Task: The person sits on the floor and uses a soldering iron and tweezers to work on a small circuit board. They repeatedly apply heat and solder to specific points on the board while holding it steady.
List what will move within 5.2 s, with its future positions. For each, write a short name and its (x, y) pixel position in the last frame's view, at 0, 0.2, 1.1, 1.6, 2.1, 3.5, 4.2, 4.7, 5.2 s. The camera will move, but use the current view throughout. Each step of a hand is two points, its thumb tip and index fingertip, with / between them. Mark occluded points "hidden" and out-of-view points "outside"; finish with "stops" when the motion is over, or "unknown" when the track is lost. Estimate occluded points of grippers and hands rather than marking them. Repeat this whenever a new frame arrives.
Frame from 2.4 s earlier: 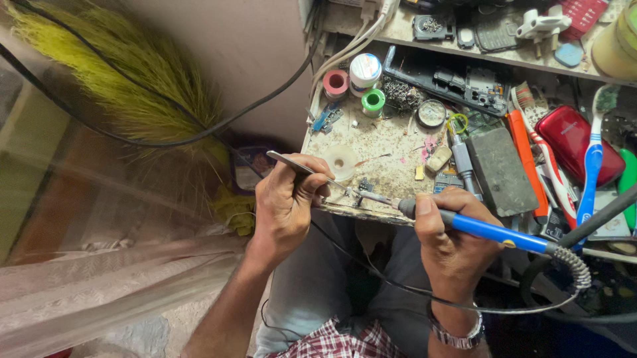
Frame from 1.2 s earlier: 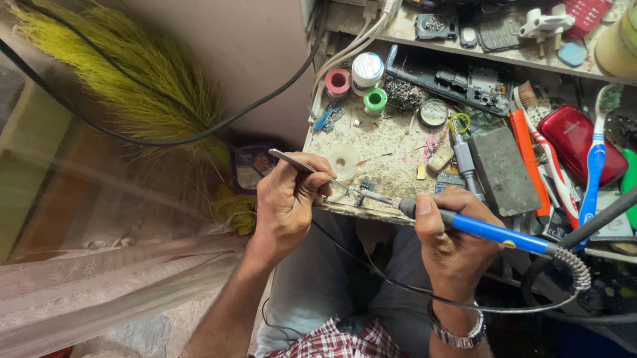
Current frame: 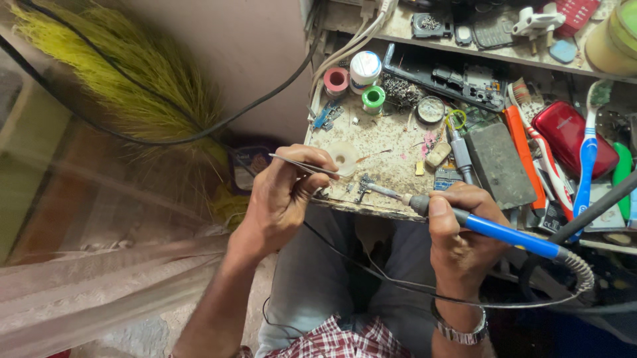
left hand: (323, 175)/(318, 160) (326, 177)/(325, 161) (327, 180)/(324, 164) (322, 172)/(316, 162) (322, 180)/(318, 162) (329, 175)/(327, 159) (318, 179)/(311, 164) (319, 167)/(311, 147) (334, 179)/(327, 149)

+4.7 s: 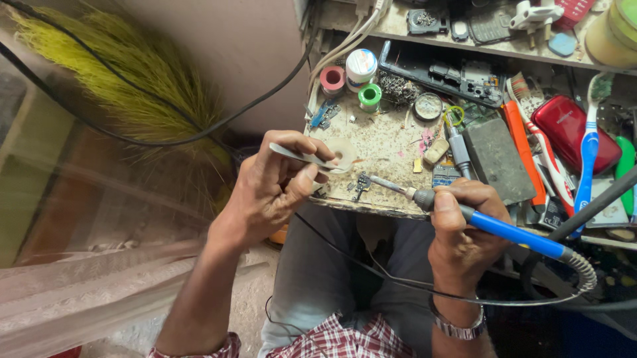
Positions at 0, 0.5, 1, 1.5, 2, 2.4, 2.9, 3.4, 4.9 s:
blue soldering iron: (480, 220) (479, 217) (479, 217) (478, 218) (480, 221) (458, 238) (451, 242) stops
metal tweezers: (309, 159) (315, 162) (326, 162) (327, 159) (312, 159) (303, 167) stops
left hand: (315, 165)/(307, 145) (330, 176)/(323, 147) (339, 177)/(332, 151) (341, 175)/(331, 152) (325, 170)/(316, 151) (310, 173)/(301, 160) (301, 175)/(301, 162) (305, 173)/(300, 161) (312, 179)/(305, 164)
right hand: (443, 194)/(445, 195) (445, 193)/(450, 191) (445, 191)/(449, 189) (443, 192)/(447, 192) (443, 195)/(446, 194) (419, 215)/(427, 202) (411, 217)/(419, 207) stops

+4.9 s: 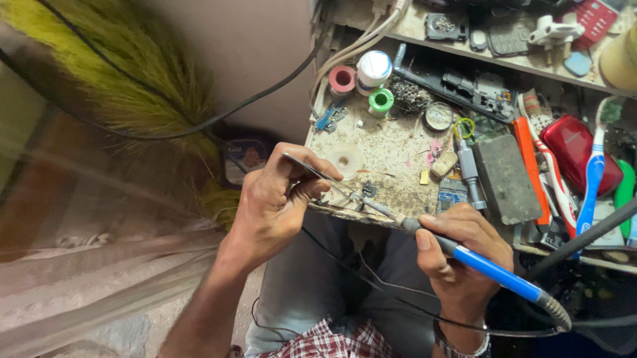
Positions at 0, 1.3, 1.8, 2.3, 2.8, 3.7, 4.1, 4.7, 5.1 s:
blue soldering iron: (463, 255) (469, 241) (469, 239) (470, 237) (469, 237) (476, 238) (477, 236) (473, 238) (479, 243)
right hand: (419, 227)/(428, 217) (434, 217)/(438, 211) (433, 214)/(436, 210) (432, 212)/(436, 208) (431, 212)/(435, 207) (439, 212)/(441, 211) (438, 212)/(440, 212) (435, 213)/(437, 212) (442, 220)/(445, 211)

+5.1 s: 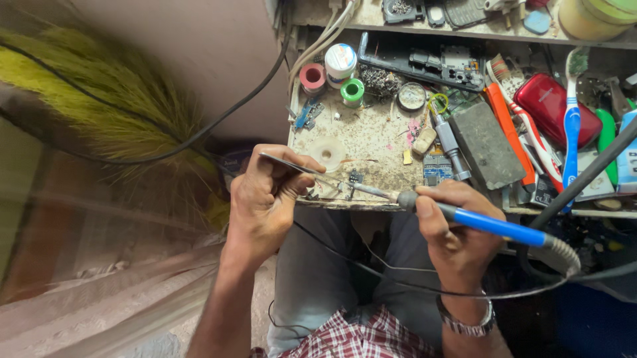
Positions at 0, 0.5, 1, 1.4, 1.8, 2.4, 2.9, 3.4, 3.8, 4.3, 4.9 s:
blue soldering iron: (462, 217) (449, 230) (445, 229) (444, 229) (444, 228) (444, 228) (444, 228) (446, 227) (446, 226) (447, 226) (461, 200)
right hand: (424, 199)/(425, 190) (408, 210)/(415, 197) (404, 208)/(412, 196) (403, 210)/(411, 198) (403, 209)/(412, 198) (404, 208)/(413, 197) (404, 209)/(413, 198) (405, 208)/(413, 198) (405, 208)/(414, 197) (407, 207)/(414, 195) (425, 183)/(426, 189)

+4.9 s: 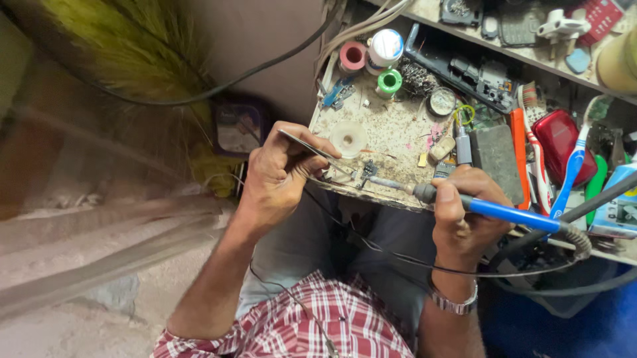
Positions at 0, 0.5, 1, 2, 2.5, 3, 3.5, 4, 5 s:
blue soldering iron: (475, 205) (470, 198) (470, 200) (466, 197) (465, 196) (470, 195) stops
metal tweezers: (317, 151) (317, 153) (322, 151) (325, 152) (324, 153) (327, 155) (330, 158) (329, 156) (326, 161)
left hand: (320, 153)/(314, 142) (323, 156)/(316, 141) (330, 157)/(322, 142) (333, 159)/(325, 143) (332, 160)/(324, 144) (332, 160)/(326, 145) (327, 161)/(325, 144) (328, 163)/(326, 146) (330, 164)/(322, 150)
right hand: (444, 183)/(441, 188) (437, 176)/(437, 177) (435, 176)/(437, 178) (432, 175)/(435, 179) (431, 174)/(434, 177) (436, 172)/(435, 179) (431, 173)/(435, 177) (430, 172)/(432, 175) (435, 172)/(439, 177)

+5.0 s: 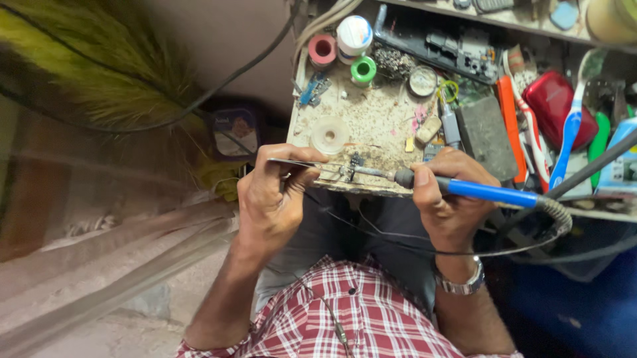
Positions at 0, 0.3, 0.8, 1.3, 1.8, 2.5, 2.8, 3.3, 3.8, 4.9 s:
metal tweezers: (307, 165) (301, 161) (305, 158) (308, 160) (307, 162) (296, 155) (301, 156) (306, 160) stops
left hand: (311, 167)/(301, 155) (309, 162)/(297, 149) (314, 161)/(302, 148) (314, 164)/(306, 148) (311, 164)/(305, 150) (302, 157)/(290, 146) (308, 159)/(298, 148) (310, 162)/(304, 151) stops

